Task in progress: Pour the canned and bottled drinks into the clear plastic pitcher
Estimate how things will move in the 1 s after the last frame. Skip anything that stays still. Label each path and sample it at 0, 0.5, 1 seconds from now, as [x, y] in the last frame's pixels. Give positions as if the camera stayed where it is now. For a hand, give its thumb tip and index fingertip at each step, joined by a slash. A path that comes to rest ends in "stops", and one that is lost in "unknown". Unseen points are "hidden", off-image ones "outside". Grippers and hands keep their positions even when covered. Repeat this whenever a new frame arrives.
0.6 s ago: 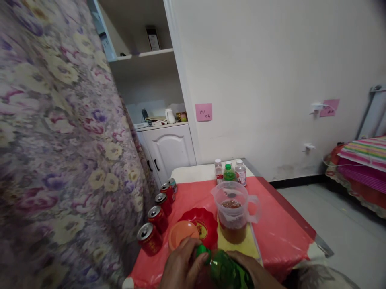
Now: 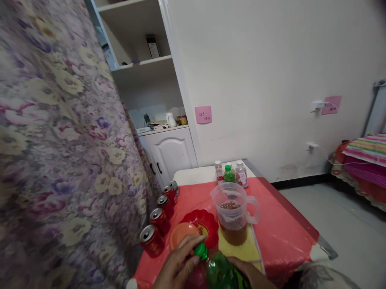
left hand: [199, 257]/[204, 238] [203, 251]/[204, 246] [199, 255]/[201, 245]

